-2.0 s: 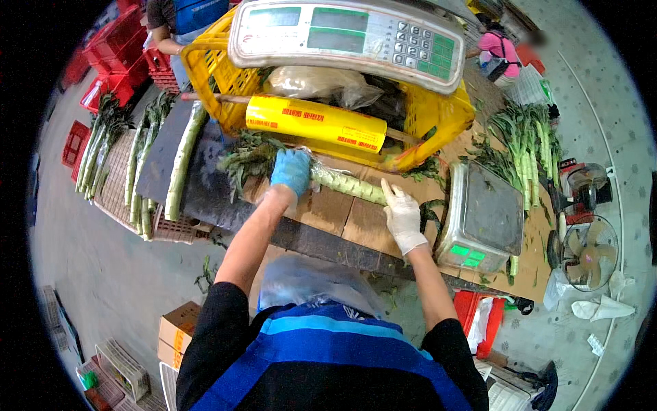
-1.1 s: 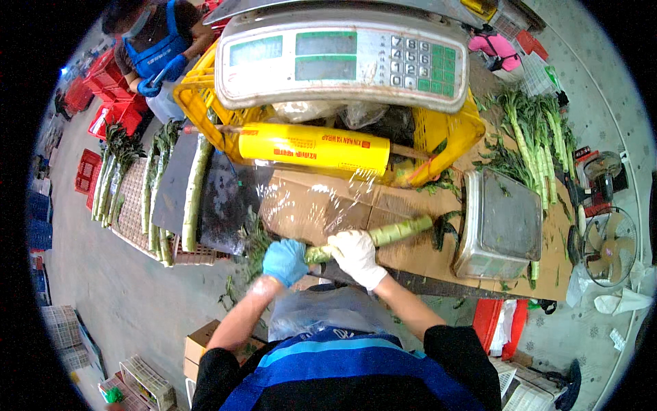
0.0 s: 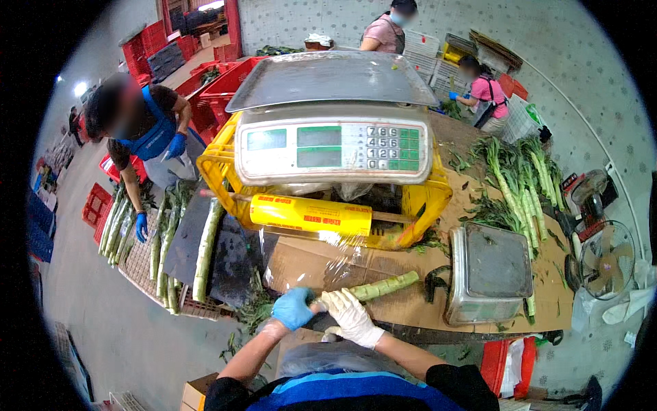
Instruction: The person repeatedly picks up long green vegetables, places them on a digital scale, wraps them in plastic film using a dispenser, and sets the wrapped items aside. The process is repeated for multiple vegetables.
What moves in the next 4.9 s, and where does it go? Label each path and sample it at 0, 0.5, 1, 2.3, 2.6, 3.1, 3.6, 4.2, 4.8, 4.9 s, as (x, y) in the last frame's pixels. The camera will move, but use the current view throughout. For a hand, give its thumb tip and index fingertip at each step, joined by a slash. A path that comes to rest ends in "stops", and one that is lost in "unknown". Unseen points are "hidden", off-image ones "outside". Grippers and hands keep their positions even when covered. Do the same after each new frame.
leafy celtuce stalk: (331, 301) (330, 318) (309, 309) (195, 250) (168, 232) (198, 235) stops
yellow roll of plastic film: (311, 216) (311, 216) (311, 216) (311, 216) (311, 216) (311, 216) (311, 216) (327, 216) (356, 220) (356, 220)
left hand: (319, 297)/(310, 285) (311, 268)/(309, 267) (291, 334)/(305, 332) (241, 312)/(247, 308) (186, 272)/(176, 275) (229, 246)/(224, 236) (320, 237)/(331, 246) (277, 306)/(283, 314) (269, 305)/(273, 311) (273, 305)/(276, 311)
right hand: (326, 326)/(326, 294) (307, 335)/(321, 325) (300, 325)/(313, 313) (278, 329)/(272, 289) (353, 331)/(351, 319) (345, 335)/(345, 322) (368, 345)/(370, 332) (433, 320)/(428, 305) (541, 277)/(536, 271) (540, 267)/(536, 263)

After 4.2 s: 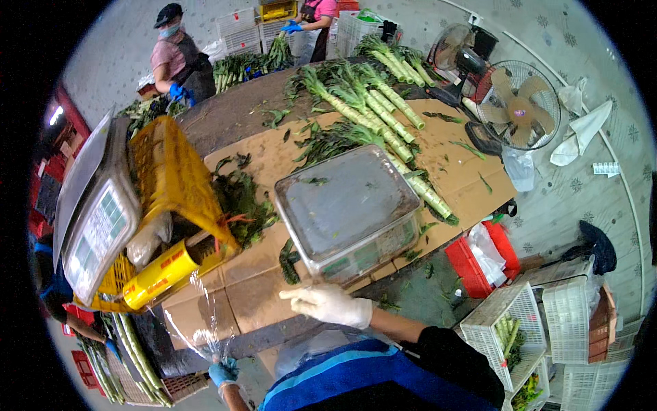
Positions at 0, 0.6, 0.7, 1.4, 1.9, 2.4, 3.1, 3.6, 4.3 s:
thick leafy celtuce stalk with brown marks: (380, 111) (380, 111) (380, 111) (386, 104) (406, 127) (396, 113) (404, 123) (441, 147) (498, 227)
left hand: (210, 354)/(218, 358) (205, 358)/(213, 359) (205, 356)/(213, 358) (210, 350)/(218, 354) (208, 353)/(217, 357) (204, 356)/(215, 362) (201, 350)/(209, 358) (206, 339)/(211, 345) (215, 308)/(218, 316)
right hand: (295, 308)/(285, 294) (428, 170)/(418, 168) (424, 159)/(416, 157) (411, 128)/(401, 132) (435, 164)/(417, 171) (447, 183)/(415, 177) (450, 201)/(414, 185) (459, 233)/(434, 219) (468, 295)/(469, 274)

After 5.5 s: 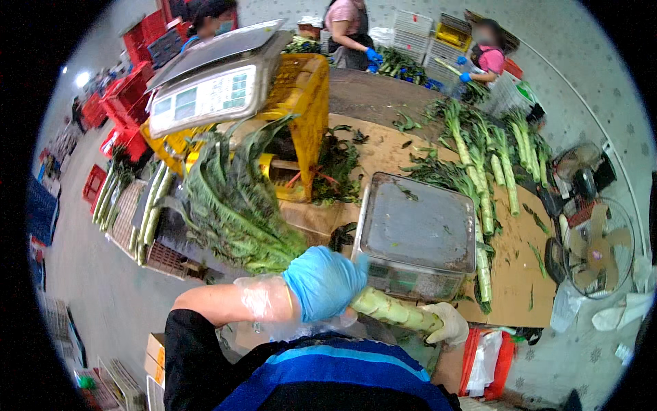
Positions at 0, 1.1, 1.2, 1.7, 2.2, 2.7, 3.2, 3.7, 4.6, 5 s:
thick leafy celtuce stalk with brown marks: (323, 283) (226, 285) (239, 280) (279, 265) (310, 270) (333, 283) (331, 302) (329, 300) (256, 301) (249, 295)
long leafy celtuce stalk: (480, 257) (480, 257) (480, 257) (480, 257) (478, 234) (477, 237) (473, 240) (468, 239) hidden hidden
left hand: (348, 303)/(361, 267) (219, 298)/(218, 299) (226, 294)/(225, 294) (266, 281)/(267, 277) (299, 293)/(293, 288) (324, 306)/(311, 301) (321, 323)/(307, 309) (330, 317)/(311, 301) (251, 320)/(241, 307) (243, 314)/(236, 307)
right hand: (426, 345)/(408, 318) (323, 204)/(312, 203) (322, 231)/(312, 230) (466, 285)/(461, 277) (480, 281)/(492, 276) (476, 286)/(484, 285) (465, 286)/(468, 288) (461, 294)/(472, 286) (287, 94)/(285, 77) (286, 94)/(289, 88)

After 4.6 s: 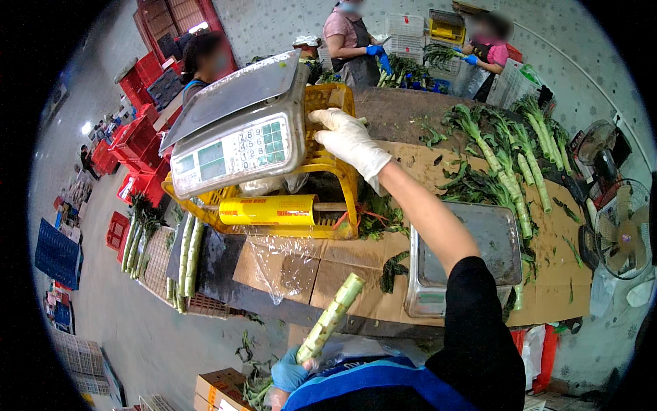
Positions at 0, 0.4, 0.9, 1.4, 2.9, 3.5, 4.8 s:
thick leafy celtuce stalk with brown marks: (316, 339) (306, 333) (317, 328) (308, 329) (442, 369) (474, 407) outside
green-handled knife: hidden hidden hidden hidden (480, 401) outside hidden
left hand: (315, 359)/(301, 347) (304, 353)/(294, 346) (316, 347)/(304, 339) (306, 348)/(297, 340) (423, 386)/(424, 370) outside/(458, 402) outside
right hand: (321, 135)/(314, 116) (320, 136)/(321, 128) (311, 128)/(311, 119) (306, 113)/(315, 112) (468, 403)/(465, 397) outside outside

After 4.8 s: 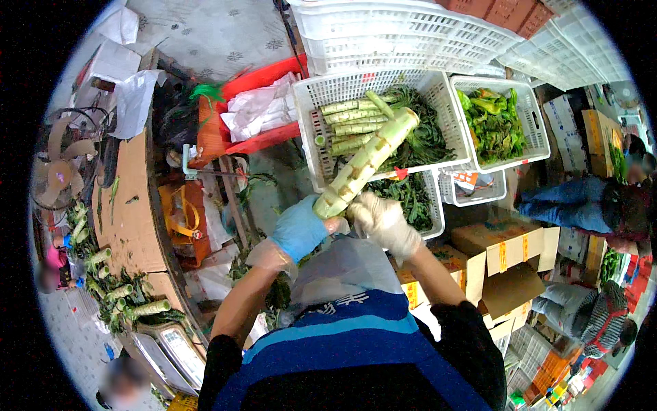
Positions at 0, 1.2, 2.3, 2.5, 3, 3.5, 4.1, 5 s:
thick leafy celtuce stalk with brown marks: (339, 195) (186, 355) outside (200, 393) (185, 368) (180, 352) (175, 297) (204, 280)
green-handled knife: hidden (193, 310) (217, 388) (220, 394) stops
left hand: (341, 226)/(327, 208) (215, 377)/(216, 345) outside/(250, 408) (235, 386)/(229, 387) (223, 378)/(211, 370) (214, 373)/(213, 356) (211, 336)/(220, 307) (227, 327)/(258, 312)
right hand: (364, 206)/(362, 202) (198, 310)/(194, 302) outside (183, 403)/(193, 399) (159, 357)/(162, 355) (175, 342)/(174, 331) (154, 280)/(152, 285) (186, 271)/(179, 270)

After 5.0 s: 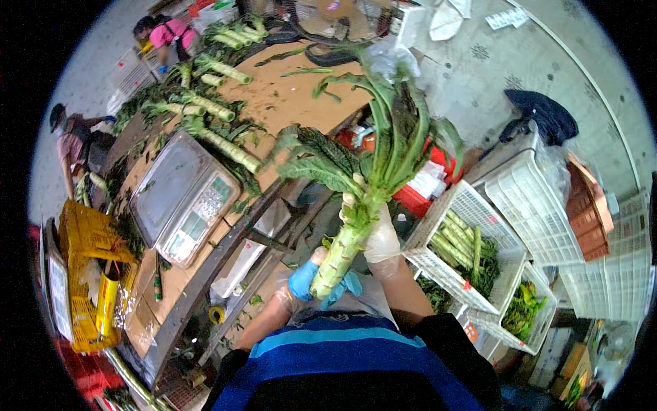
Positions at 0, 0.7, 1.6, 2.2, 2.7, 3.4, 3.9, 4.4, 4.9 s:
thick leafy celtuce stalk with brown marks: (368, 206) (302, 194) (295, 222) (182, 202) (139, 206) (151, 231) (149, 231) (158, 192) (166, 182)
short leafy celtuce stalk: (186, 73) (186, 73) (186, 73) (186, 73) (186, 73) (186, 70) (202, 65) (197, 98) (173, 161)
left hand: (322, 249)/(352, 269) (285, 250)/(290, 248) (252, 261)/(292, 277) (188, 260)/(223, 253) (164, 228)/(159, 227) (185, 273)/(170, 273) (182, 274)/(170, 277) (192, 215)/(174, 216) (187, 293)/(180, 282)
right hand: (372, 185)/(355, 176) (298, 197)/(300, 206) (389, 235)/(362, 233) (297, 200)/(292, 210) (273, 142)/(271, 144) (189, 88)/(191, 86) (212, 57)/(214, 66) (229, 104)/(231, 113) (214, 162)/(220, 155)

